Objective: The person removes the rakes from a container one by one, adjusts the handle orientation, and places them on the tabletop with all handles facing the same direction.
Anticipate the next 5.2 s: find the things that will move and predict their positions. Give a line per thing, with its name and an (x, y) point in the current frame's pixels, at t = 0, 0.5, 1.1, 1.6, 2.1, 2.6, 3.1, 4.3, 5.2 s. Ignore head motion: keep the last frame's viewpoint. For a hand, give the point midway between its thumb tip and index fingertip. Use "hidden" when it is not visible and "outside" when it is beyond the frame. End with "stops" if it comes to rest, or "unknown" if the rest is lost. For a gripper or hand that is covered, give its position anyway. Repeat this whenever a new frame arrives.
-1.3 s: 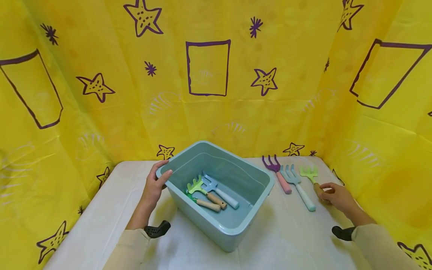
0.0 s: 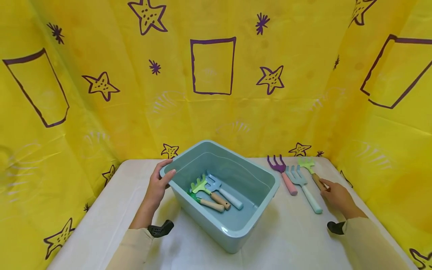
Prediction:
light green rake with wooden handle: (313, 173) (310, 172) (308, 171) (303, 171) stops
right hand: (322, 188) (320, 185) (317, 183) (320, 176) (310, 159) (292, 133) (261, 122) (205, 153) (207, 181)

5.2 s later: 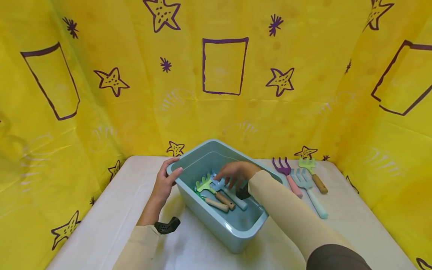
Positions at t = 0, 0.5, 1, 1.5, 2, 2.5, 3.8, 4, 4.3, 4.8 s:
light blue rake with mint handle: (227, 192) (227, 192) (226, 191) (225, 183) (222, 179) (219, 172) (261, 153) (271, 154) (285, 161) (302, 174)
right hand: (213, 181) (215, 193) (214, 192) (217, 187) (217, 182) (218, 175) (259, 155) (269, 156) (283, 163) (302, 177)

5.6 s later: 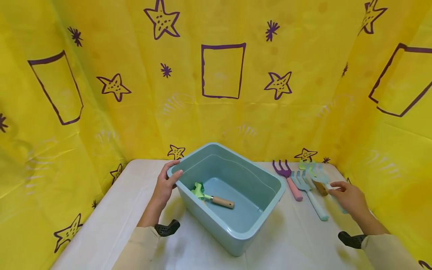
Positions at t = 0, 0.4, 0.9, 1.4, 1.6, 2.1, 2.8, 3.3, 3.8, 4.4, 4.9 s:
light blue rake with mint handle: (327, 187) (341, 189) (344, 195) (343, 197) (343, 199) (341, 198) (340, 192) stops
right hand: (330, 190) (342, 191) (347, 198) (348, 204) (348, 206) (348, 212) (346, 204) (348, 200) (341, 179) (314, 149) (278, 136)

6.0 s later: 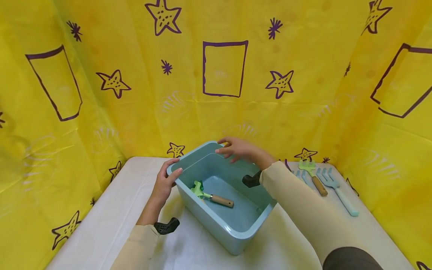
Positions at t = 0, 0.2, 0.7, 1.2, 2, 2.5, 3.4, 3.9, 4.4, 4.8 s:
light green rake with wooden handle: (211, 197) (211, 197) (211, 197) (211, 197) (211, 197) (209, 195) (207, 185) (208, 172) (209, 157) (222, 153)
right hand: (214, 148) (209, 154) (206, 171) (205, 188) (207, 203) (207, 201) (209, 192) (209, 180) (211, 165) (223, 161)

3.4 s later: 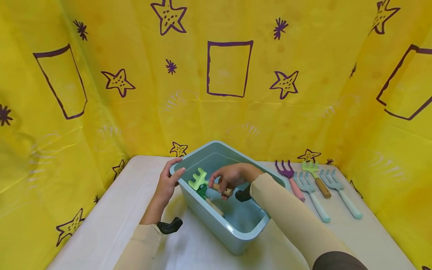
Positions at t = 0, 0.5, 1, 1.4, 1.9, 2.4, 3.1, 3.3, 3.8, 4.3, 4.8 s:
light green rake with wooden handle: (211, 184) (211, 172) (213, 157) (227, 153) (247, 149) (273, 152) (294, 180) (297, 191) (301, 215) (300, 219) (301, 220)
right hand: (212, 192) (212, 180) (214, 165) (227, 161) (246, 157) (273, 160) (294, 188) (296, 199) (301, 223) (300, 229) (300, 231)

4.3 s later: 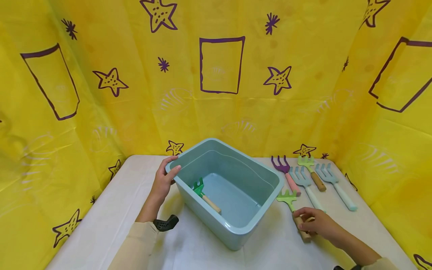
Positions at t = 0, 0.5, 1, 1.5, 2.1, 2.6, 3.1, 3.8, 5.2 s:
right hand: (295, 223) (295, 225) (296, 223) (302, 193) (289, 156) (255, 144) (223, 148) (201, 163) (200, 199)

